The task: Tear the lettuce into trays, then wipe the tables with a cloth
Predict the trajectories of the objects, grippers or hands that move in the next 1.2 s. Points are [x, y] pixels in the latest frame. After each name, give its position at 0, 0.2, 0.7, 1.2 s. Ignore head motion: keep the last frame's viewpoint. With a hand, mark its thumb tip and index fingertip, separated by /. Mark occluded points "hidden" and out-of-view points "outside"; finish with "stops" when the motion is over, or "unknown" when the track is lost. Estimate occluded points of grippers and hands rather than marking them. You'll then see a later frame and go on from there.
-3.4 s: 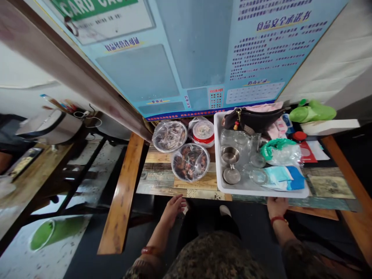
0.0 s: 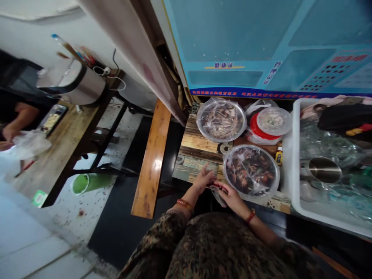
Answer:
red and grey cloth: [219, 193] [202, 178] [190, 144] [174, 164]
left hand: [215, 171]/[209, 163] [178, 175]/[175, 172] [165, 171]/[166, 170] [157, 158]/[158, 158]
right hand: [218, 191]/[214, 184] [203, 175]/[200, 169] [186, 151]/[188, 142] [179, 164]/[176, 158]

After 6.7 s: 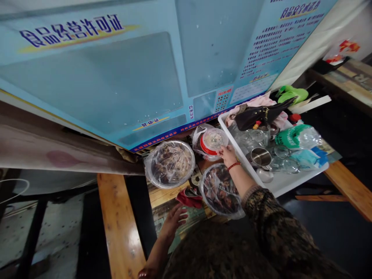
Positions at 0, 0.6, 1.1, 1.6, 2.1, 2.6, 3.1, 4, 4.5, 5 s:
red and grey cloth: [189, 199] [189, 199] [189, 199] [189, 199] [189, 199] [189, 199] [189, 199] [192, 199] [181, 216] [191, 218]
round clear plastic food container: [215, 139] [206, 170] [196, 194] [196, 189] [196, 184] [204, 159] [214, 140] stops
left hand: [181, 207]/[183, 204] [181, 189]/[183, 180] [178, 199]/[181, 189] [180, 192]/[182, 183] [179, 185]/[181, 178] [176, 179]/[179, 171] [175, 188]/[179, 181] [192, 204]/[193, 199] [182, 224]/[182, 216] [163, 248]/[166, 240]
right hand: [220, 144]/[223, 147] [222, 173]/[226, 177] [213, 190]/[219, 191] [213, 185]/[218, 187] [212, 180]/[216, 181] [218, 161]/[221, 164] [223, 144]/[226, 146] [194, 199]/[194, 203] [180, 212]/[175, 205] [196, 225]/[187, 224]

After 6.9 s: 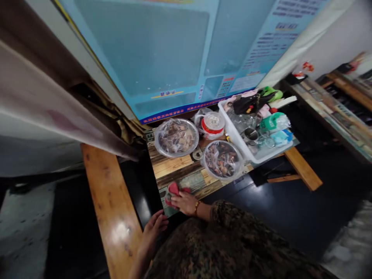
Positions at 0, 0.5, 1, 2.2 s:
red and grey cloth: [175, 194] [218, 185] [289, 178] [294, 160]
right hand: [178, 209]/[170, 203] [223, 190]/[216, 183] [292, 177]/[286, 168] [295, 160]/[289, 154]

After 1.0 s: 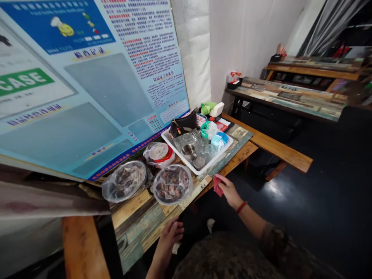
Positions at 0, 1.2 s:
red and grey cloth: [218, 185] [223, 164]
left hand: [178, 222]/[179, 218] [156, 202]/[162, 195]
right hand: [219, 183]/[215, 175] [221, 164]/[218, 160]

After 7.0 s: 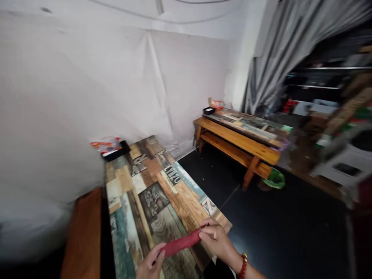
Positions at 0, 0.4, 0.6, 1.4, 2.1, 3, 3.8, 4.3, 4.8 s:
red and grey cloth: [183, 243] [176, 194] [182, 203] [180, 208] [153, 181] [152, 201] [152, 198] [157, 201] [154, 200]
left hand: [165, 248]/[166, 246] [165, 211]/[167, 210] [173, 227]/[173, 224] [155, 229]/[148, 225] [155, 237]/[149, 230] stops
right hand: [199, 231]/[201, 244] [191, 189]/[190, 194] [199, 200]/[195, 199] [180, 225]/[172, 216] [149, 190]/[146, 185] [154, 209]/[147, 207] [153, 193]/[150, 192] [156, 199]/[152, 192] [157, 197]/[151, 197]

